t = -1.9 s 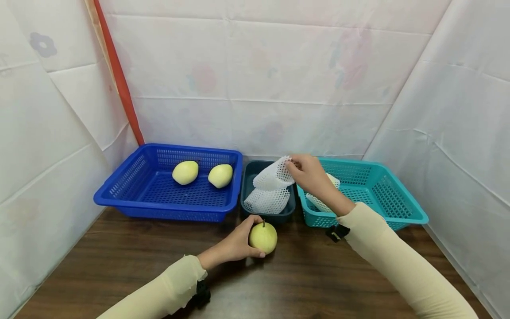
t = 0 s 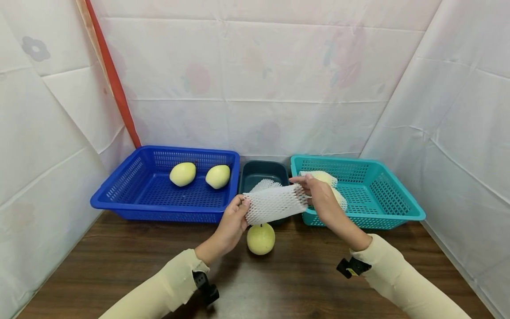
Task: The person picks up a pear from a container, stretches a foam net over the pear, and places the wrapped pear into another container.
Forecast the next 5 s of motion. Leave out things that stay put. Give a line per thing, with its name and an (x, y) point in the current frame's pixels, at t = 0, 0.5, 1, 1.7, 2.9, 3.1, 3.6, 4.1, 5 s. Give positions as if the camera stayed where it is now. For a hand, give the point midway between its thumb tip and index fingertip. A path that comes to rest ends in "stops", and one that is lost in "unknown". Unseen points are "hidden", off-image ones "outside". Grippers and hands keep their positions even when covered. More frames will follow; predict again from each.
white foam net sleeve: (276, 203) (279, 209) (252, 211) (268, 203) (261, 222) (261, 223) (260, 229) (260, 235) (261, 234)
left hand: (244, 200) (252, 199) (254, 204) (249, 199) (241, 214) (240, 216) (240, 223) (243, 233) (243, 232)

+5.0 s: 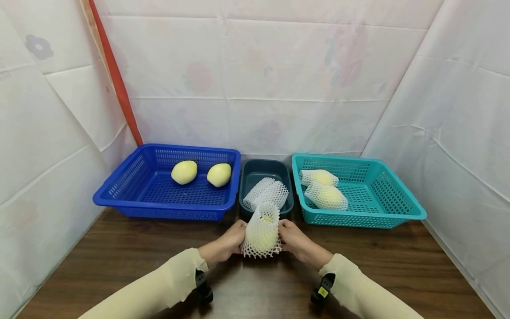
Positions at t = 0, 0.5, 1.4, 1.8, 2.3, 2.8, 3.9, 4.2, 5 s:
yellow pear: (261, 236) (264, 231) (263, 224) (264, 224) (266, 223) (277, 210) (348, 156) (354, 156) (353, 173)
white foam net sleeve: (261, 232) (265, 227) (263, 222) (264, 222) (265, 220) (276, 206) (345, 153) (350, 154) (351, 172)
left hand: (243, 230) (245, 224) (254, 220) (256, 221) (254, 223) (251, 224) (217, 202) (217, 204) (215, 209)
right hand: (269, 227) (268, 223) (274, 215) (262, 216) (257, 222) (270, 208) (340, 159) (346, 161) (353, 174)

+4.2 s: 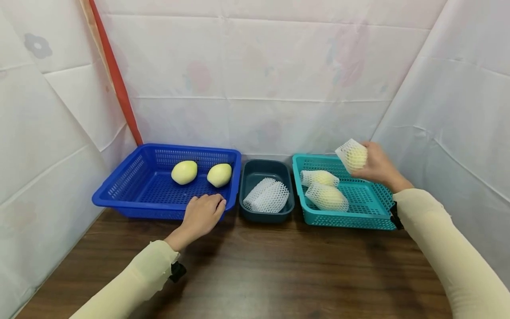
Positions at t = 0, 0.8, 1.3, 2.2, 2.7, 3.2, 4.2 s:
yellow pear: (356, 157) (355, 174) (351, 180) (356, 183) stops
white foam net sleeve: (352, 155) (352, 173) (348, 179) (356, 183) stops
right hand: (348, 162) (354, 175) (350, 179) (351, 167) (324, 176) (300, 206) unknown

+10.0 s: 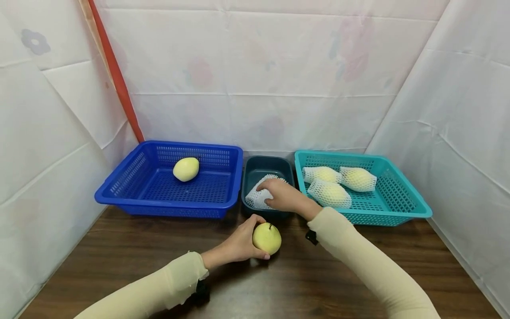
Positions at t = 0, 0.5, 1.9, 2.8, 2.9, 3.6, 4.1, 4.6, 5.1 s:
white foam net sleeve: (269, 195) (273, 190) (277, 182) (272, 211) (272, 212) (270, 195) (265, 200) (274, 216) (269, 231)
left hand: (261, 240) (261, 240) (262, 231) (265, 203) (266, 200) (259, 191) (259, 193) (252, 201) (248, 221)
right hand: (254, 196) (254, 202) (274, 163) (269, 186) (268, 188) (273, 198) (275, 198) (273, 212) (270, 226)

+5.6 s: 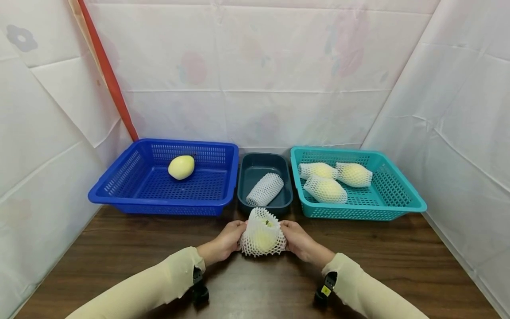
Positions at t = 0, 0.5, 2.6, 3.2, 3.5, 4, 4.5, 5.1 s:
yellow pear: (262, 237) (262, 235) (265, 223) (265, 220) (265, 219) (274, 207) (319, 168) (361, 160)
white foam net sleeve: (262, 233) (262, 235) (264, 222) (264, 219) (265, 219) (273, 207) (317, 166) (359, 158)
left hand: (243, 226) (242, 226) (256, 218) (255, 216) (255, 217) (258, 221) (225, 189) (212, 196)
right hand: (266, 227) (267, 228) (268, 213) (260, 214) (256, 218) (268, 202) (313, 170) (358, 162)

